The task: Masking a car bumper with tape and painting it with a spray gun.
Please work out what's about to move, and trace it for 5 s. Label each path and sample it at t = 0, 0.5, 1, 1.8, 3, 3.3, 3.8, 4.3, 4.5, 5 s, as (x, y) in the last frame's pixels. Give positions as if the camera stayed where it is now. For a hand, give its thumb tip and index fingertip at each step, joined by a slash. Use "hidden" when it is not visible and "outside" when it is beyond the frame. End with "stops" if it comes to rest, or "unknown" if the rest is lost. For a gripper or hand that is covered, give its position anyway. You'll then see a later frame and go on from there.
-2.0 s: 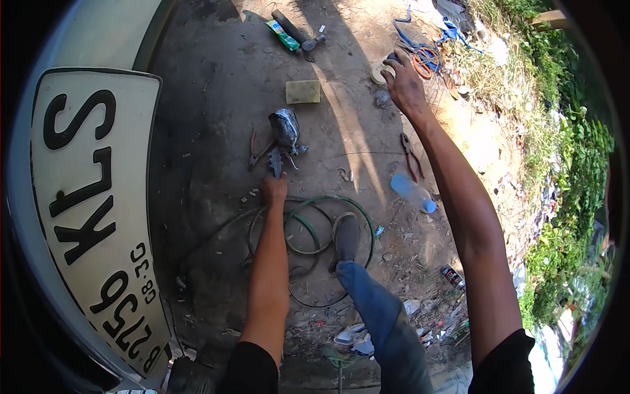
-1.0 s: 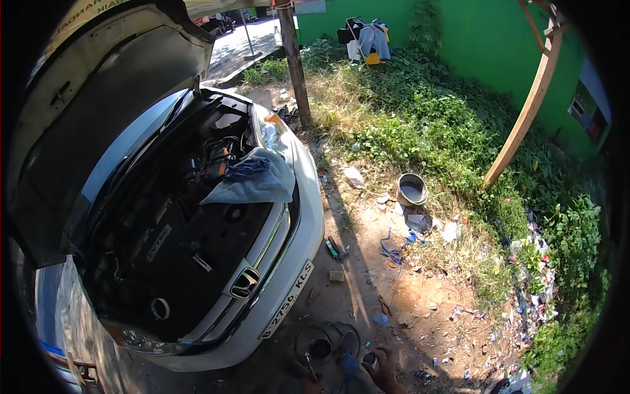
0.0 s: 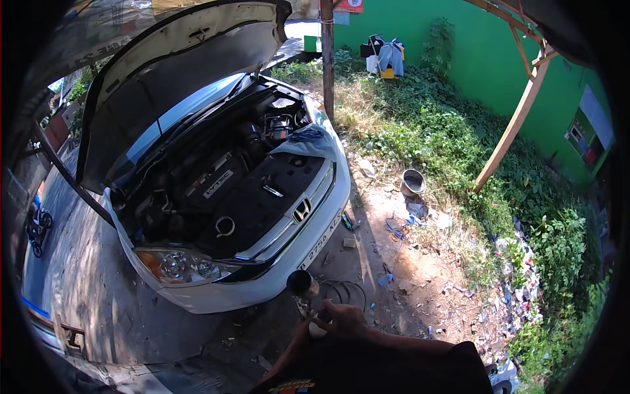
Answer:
metal spray gun with paint cup: (303, 298) (325, 293) (315, 296) (333, 307) (347, 318) (349, 318) stops
white plastic bottle: (318, 328) (329, 325) (329, 325) (364, 329) (395, 278) stops
green air hose: (343, 294) (352, 294) (348, 294) (314, 296) (329, 294) stops
left hand: (314, 315)/(320, 316) (330, 315)/(333, 315) (326, 317)/(326, 316) (344, 323)/(337, 320) (355, 339)/(355, 326) (356, 338)/(345, 329) stops
right hand: (314, 324)/(325, 311) (340, 333)/(332, 324) (343, 342)/(326, 336) (352, 339)/(359, 315) (388, 288)/(378, 269) (392, 286)/(381, 267) (396, 282)/(381, 267) stops

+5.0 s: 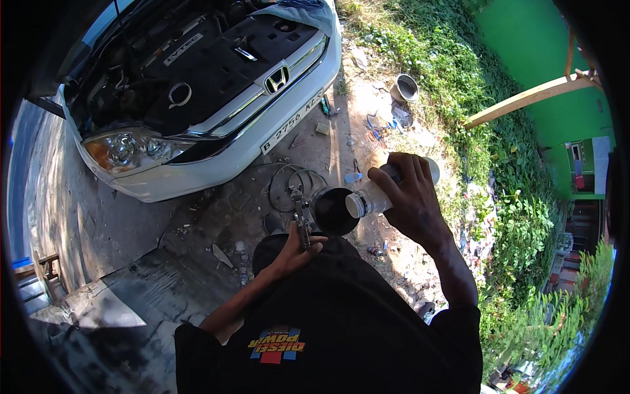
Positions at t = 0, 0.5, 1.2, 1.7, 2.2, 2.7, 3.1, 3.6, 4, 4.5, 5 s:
metal spray gun with paint cup: (316, 217) (317, 218) (302, 199) (298, 187) (286, 183) hidden hidden hidden hidden (315, 213) (329, 219)
white plastic bottle: (391, 188) (392, 188) (367, 211) (319, 244) (305, 259) hidden hidden hidden (422, 277) (394, 273) (393, 254)
black bottle cap: (391, 172) (392, 173) hidden hidden hidden hidden hidden hidden hidden (408, 269) (409, 260)
left hand: (319, 247)/(309, 229) (319, 247)/(308, 231) (314, 229)/(304, 219) (304, 214)/(301, 210) (292, 217)/(296, 216) unknown
right hand: (388, 197)/(372, 173) (393, 192)/(375, 172) (346, 219)/(367, 191) (303, 248)/(327, 221) (305, 245)/(304, 232) (277, 271)/(274, 255) (299, 277)/(290, 259) (376, 279)/(374, 270) (387, 276)/(382, 260) (377, 268)/(384, 256) (386, 261)/(394, 259)

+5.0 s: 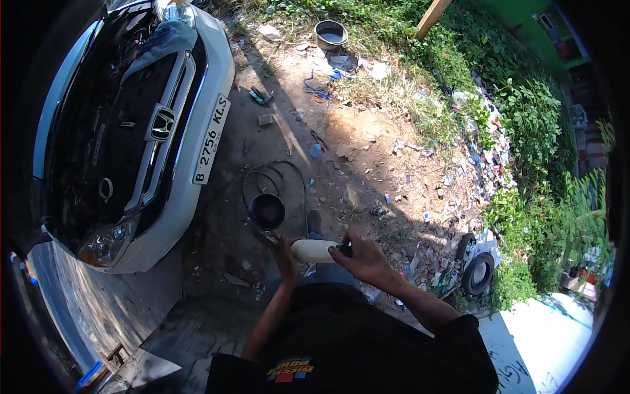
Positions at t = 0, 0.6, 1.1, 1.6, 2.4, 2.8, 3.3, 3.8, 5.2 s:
metal spray gun with paint cup: (270, 224) (241, 226) (233, 219) (231, 222) (190, 215) (129, 251) (113, 266) (111, 276) (131, 249)
white plastic bottle: (316, 251) (353, 193) (356, 185) (345, 170) hidden hidden hidden hidden hidden
green air hose: hidden (293, 170) (288, 171) (273, 163) (190, 273) (169, 275) (136, 276) (119, 278) (145, 273)
black bottle cap: (345, 250) (357, 195) (362, 189) (351, 171) hidden hidden hidden hidden hidden
left hand: (278, 238)/(288, 240) (247, 235)/(259, 235) (227, 230)/(247, 229) (237, 236)/(251, 231) (208, 268)/(225, 246) (145, 312)/(130, 305) (136, 302)/(126, 293) (132, 311)/(117, 304) (126, 275)/(125, 272)
right hand: (331, 252)/(347, 242) (352, 197)/(362, 198) (361, 191)/(372, 189) (322, 208)/(321, 190) (216, 258)/(204, 240) (173, 261)/(165, 244) (138, 289)/(125, 271) (131, 299)/(119, 283) (138, 271)/(138, 246)

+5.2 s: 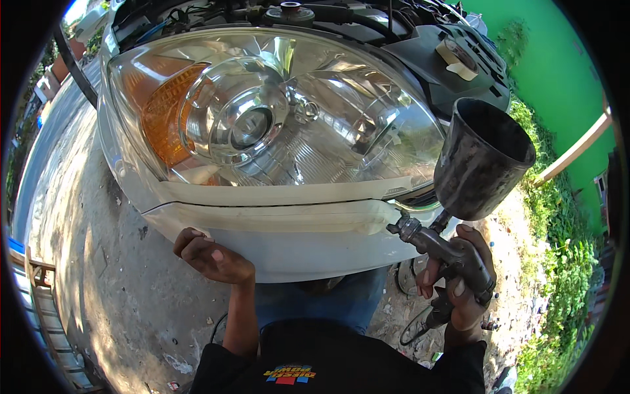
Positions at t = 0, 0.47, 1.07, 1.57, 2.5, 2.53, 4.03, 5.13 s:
metal spray gun with paint cup: (455, 212) (438, 235) (437, 246) (448, 239) (434, 241) (433, 241) (448, 224) (426, 217)
green air hose: (411, 305) (407, 332) (394, 348) (401, 348) (398, 340) (397, 342) (409, 344) (409, 339)
left hand: (213, 253)/(204, 243) (213, 247)/(212, 238) (387, 327)/(398, 313) (412, 334)/(422, 325) (385, 251)/(362, 167) (398, 236)/(357, 114) (410, 338)/(422, 328) (404, 334)/(415, 325)
right hand: (461, 286)/(458, 220) (419, 303)/(424, 249) (412, 305)/(425, 253) (425, 293)/(441, 245) (406, 300)/(424, 251) (404, 301)/(421, 252) (422, 278)/(436, 230) (400, 273)/(409, 221)

